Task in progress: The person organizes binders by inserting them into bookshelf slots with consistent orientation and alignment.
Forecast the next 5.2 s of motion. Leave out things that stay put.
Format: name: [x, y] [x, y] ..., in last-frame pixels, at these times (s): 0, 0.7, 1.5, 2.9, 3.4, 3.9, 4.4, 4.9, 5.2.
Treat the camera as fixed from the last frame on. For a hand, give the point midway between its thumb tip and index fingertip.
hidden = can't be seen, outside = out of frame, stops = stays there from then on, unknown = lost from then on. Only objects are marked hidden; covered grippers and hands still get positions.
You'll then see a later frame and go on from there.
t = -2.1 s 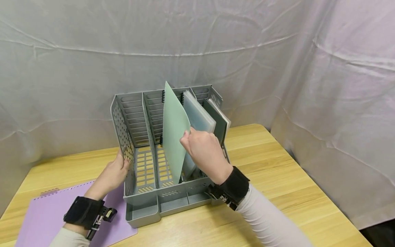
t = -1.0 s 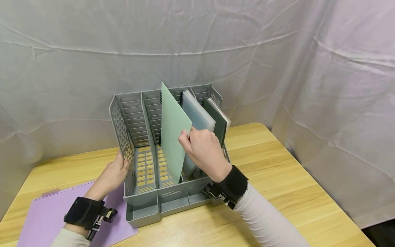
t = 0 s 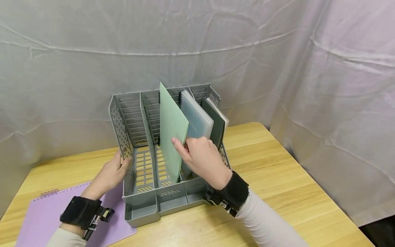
purple spiral binder: [59, 213] [59, 213] [59, 213] [59, 213] [59, 213] [59, 213] [77, 216] [73, 217] [72, 217]
left hand: [129, 152] [120, 151] [94, 164] [63, 189] [58, 191] [55, 190] [54, 193] [47, 198] [41, 201]
right hand: [184, 149] [183, 160] [170, 186] [138, 240] [139, 242] [138, 243] [134, 244] [132, 244] [130, 244]

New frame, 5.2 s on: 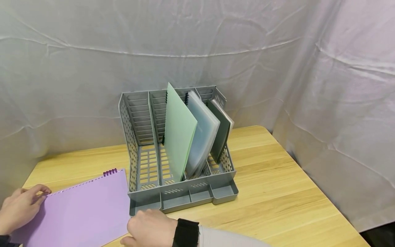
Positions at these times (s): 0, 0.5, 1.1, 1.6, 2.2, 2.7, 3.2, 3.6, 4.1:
purple spiral binder: [78, 211] [75, 212] [72, 213] [71, 216] [66, 219] [71, 218] stops
left hand: [47, 195] [41, 196] [36, 198] [34, 199] [30, 201] [39, 201] [42, 201] stops
right hand: [135, 240] [134, 239] [128, 241] [127, 245] [118, 246] [116, 246] outside outside outside

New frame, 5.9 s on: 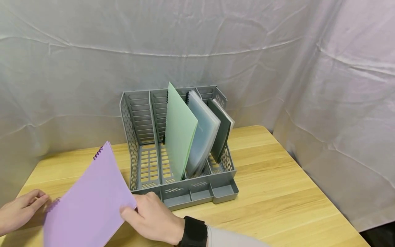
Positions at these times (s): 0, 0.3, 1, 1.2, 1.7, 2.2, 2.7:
purple spiral binder: [91, 204] [97, 198] [113, 191] [116, 188] [122, 183] [127, 178] hidden
right hand: [121, 208] [126, 201] [141, 197] [146, 197] [151, 194] [160, 192] unknown

